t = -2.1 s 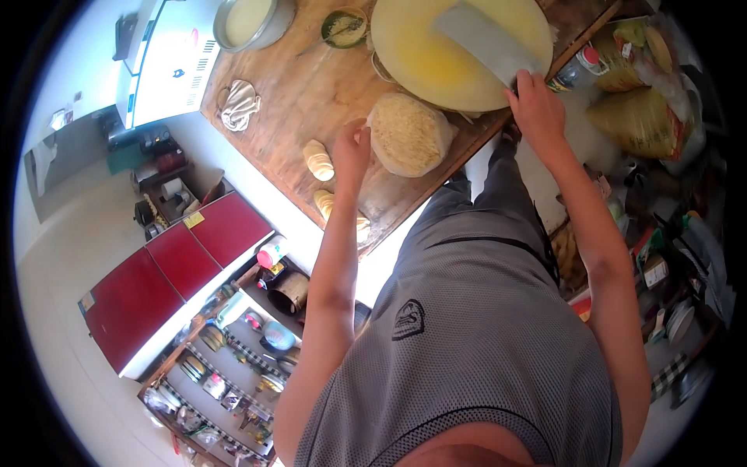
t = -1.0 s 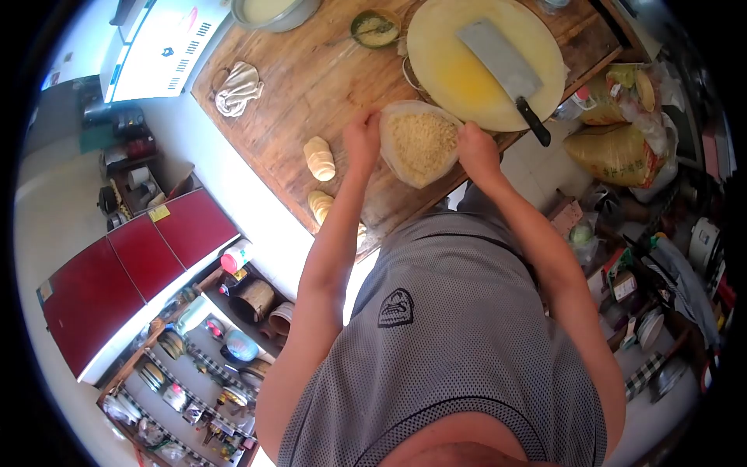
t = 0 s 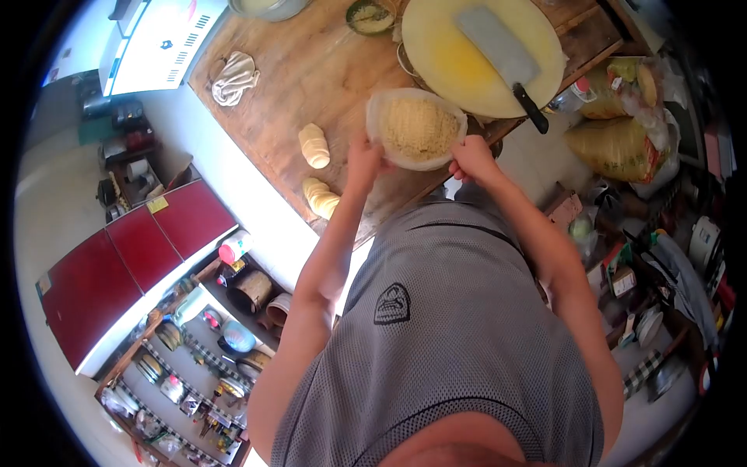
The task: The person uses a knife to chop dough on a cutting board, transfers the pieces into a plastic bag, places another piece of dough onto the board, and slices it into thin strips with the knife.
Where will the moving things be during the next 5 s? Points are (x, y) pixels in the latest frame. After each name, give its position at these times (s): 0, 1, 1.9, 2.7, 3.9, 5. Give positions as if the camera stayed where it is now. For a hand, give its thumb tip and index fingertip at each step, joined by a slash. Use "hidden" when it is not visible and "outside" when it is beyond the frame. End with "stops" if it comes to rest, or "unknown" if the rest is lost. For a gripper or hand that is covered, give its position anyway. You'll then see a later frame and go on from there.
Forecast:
left hand: (380, 146)/(381, 137) (443, 179)/(439, 143) (415, 131)/(420, 121) (399, 140)/(398, 128) (325, 124)/(303, 120) (307, 136)/(295, 139)
right hand: (453, 142)/(452, 157) (458, 154)/(461, 153) (476, 154)/(475, 153) (519, 108)/(523, 89) (526, 107)/(522, 82) (525, 107)/(523, 82)

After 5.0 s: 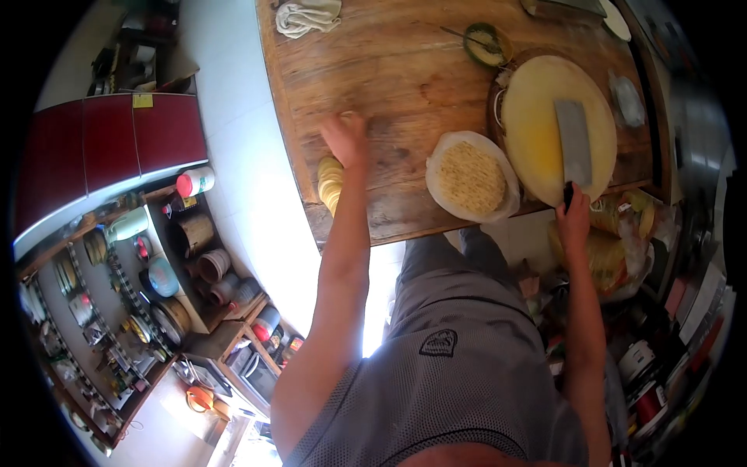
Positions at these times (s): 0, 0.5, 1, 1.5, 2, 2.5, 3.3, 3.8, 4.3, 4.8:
cleaver with black handle: (573, 149) (578, 150) (641, 185) (628, 184) (617, 173) (618, 182) (631, 189) (629, 181) stops
short stack of pale dough slices: (348, 124) (415, 123) (584, 138) (574, 149) (582, 154) stops
left hand: (357, 115)/(341, 110) (401, 95)/(409, 90) (597, 155)/(597, 137) (597, 156)/(603, 136) (389, 137)/(380, 135) (363, 136)/(354, 139) (569, 176)/(561, 176) (591, 153)/(584, 152) (587, 135)/(585, 132) (590, 137)/(585, 134)
right hand: (565, 203)/(575, 183) (563, 202)/(573, 181) (625, 229)/(625, 210) (616, 222)/(612, 212) (605, 211)/(608, 203) (605, 213)/(606, 207) (618, 215)/(614, 219) (616, 213)/(612, 215) stops

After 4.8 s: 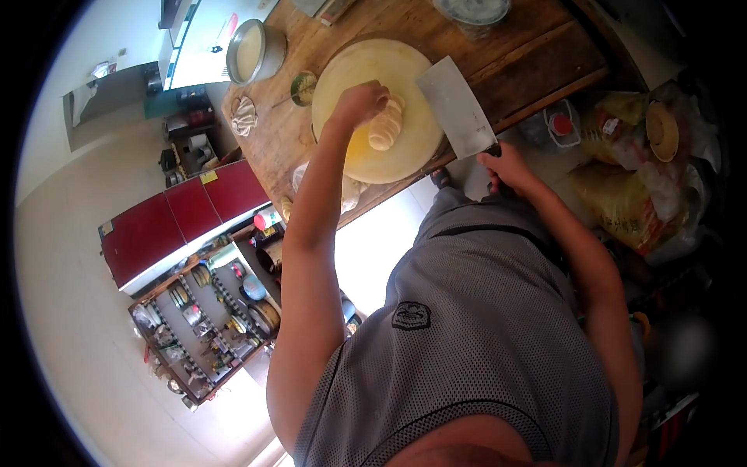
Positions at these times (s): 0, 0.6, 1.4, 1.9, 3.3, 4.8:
cleaver with black handle: (458, 111) (460, 111) (424, 151) (452, 167) (409, 161) (449, 104)
short stack of pale dough slices: (385, 124) (388, 121) (396, 114) (405, 121) (391, 128) (397, 124)
left hand: (383, 101)/(385, 100) (387, 106)/(378, 84) (407, 122)/(409, 102) (416, 137)/(422, 116) (378, 174)/(353, 147) (410, 136)/(380, 110)
right hand: (478, 157)/(483, 158) (479, 156)/(485, 158) (424, 191)/(431, 195) (452, 221)/(463, 223) (449, 211)/(423, 193) (493, 175)/(484, 137)

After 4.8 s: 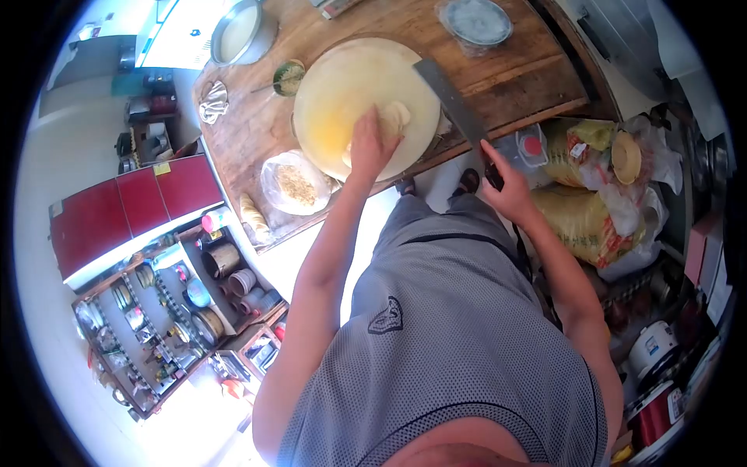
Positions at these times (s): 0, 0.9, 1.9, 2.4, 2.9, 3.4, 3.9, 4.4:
cleaver with black handle: (453, 107) (428, 140) (430, 122) (420, 122) (418, 122) stops
short stack of pale dough slices: (388, 124) (371, 137) (370, 137) stops
left hand: (399, 137)/(373, 107) (406, 138)/(393, 106) (400, 131)/(403, 123) stops
right hand: (487, 180)/(483, 142) (443, 199)/(443, 175) (454, 156)/(466, 160) (447, 155)/(458, 158) stops

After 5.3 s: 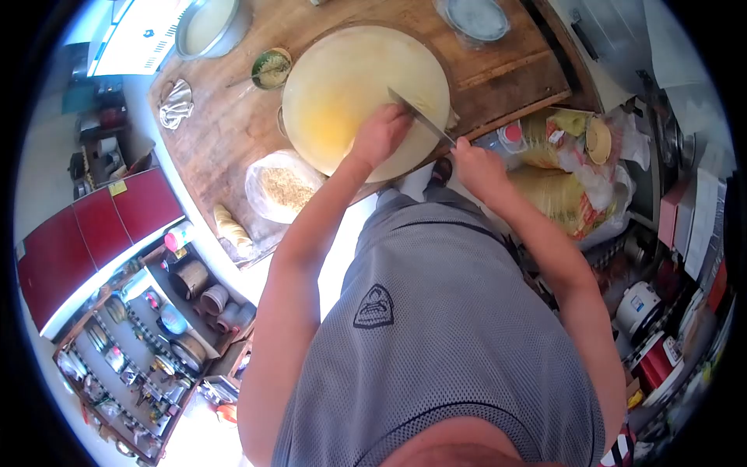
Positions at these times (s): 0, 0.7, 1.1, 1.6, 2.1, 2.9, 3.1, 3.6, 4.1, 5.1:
short stack of pale dough slices: (377, 133) (375, 136) (375, 136) (377, 135) (378, 133) (393, 125) stops

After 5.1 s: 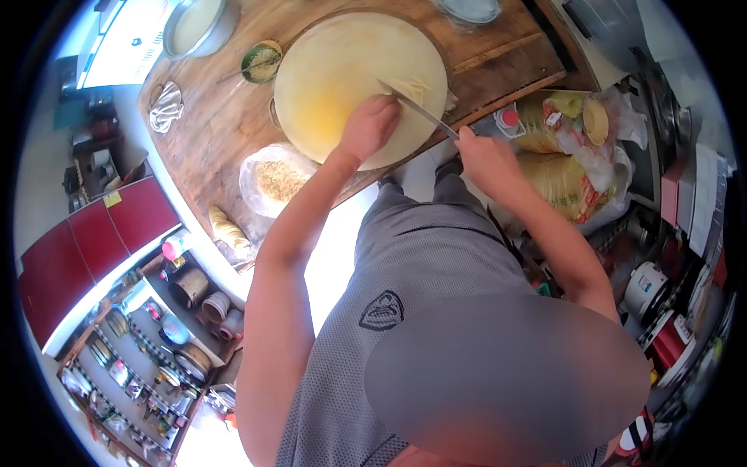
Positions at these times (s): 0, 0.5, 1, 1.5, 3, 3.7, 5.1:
right hand: (465, 146)/(470, 145) (449, 139)/(458, 138) (456, 141)/(465, 141) (449, 142)/(457, 143) (463, 148)/(468, 148) (459, 149)/(459, 147) (450, 160)/(450, 155)

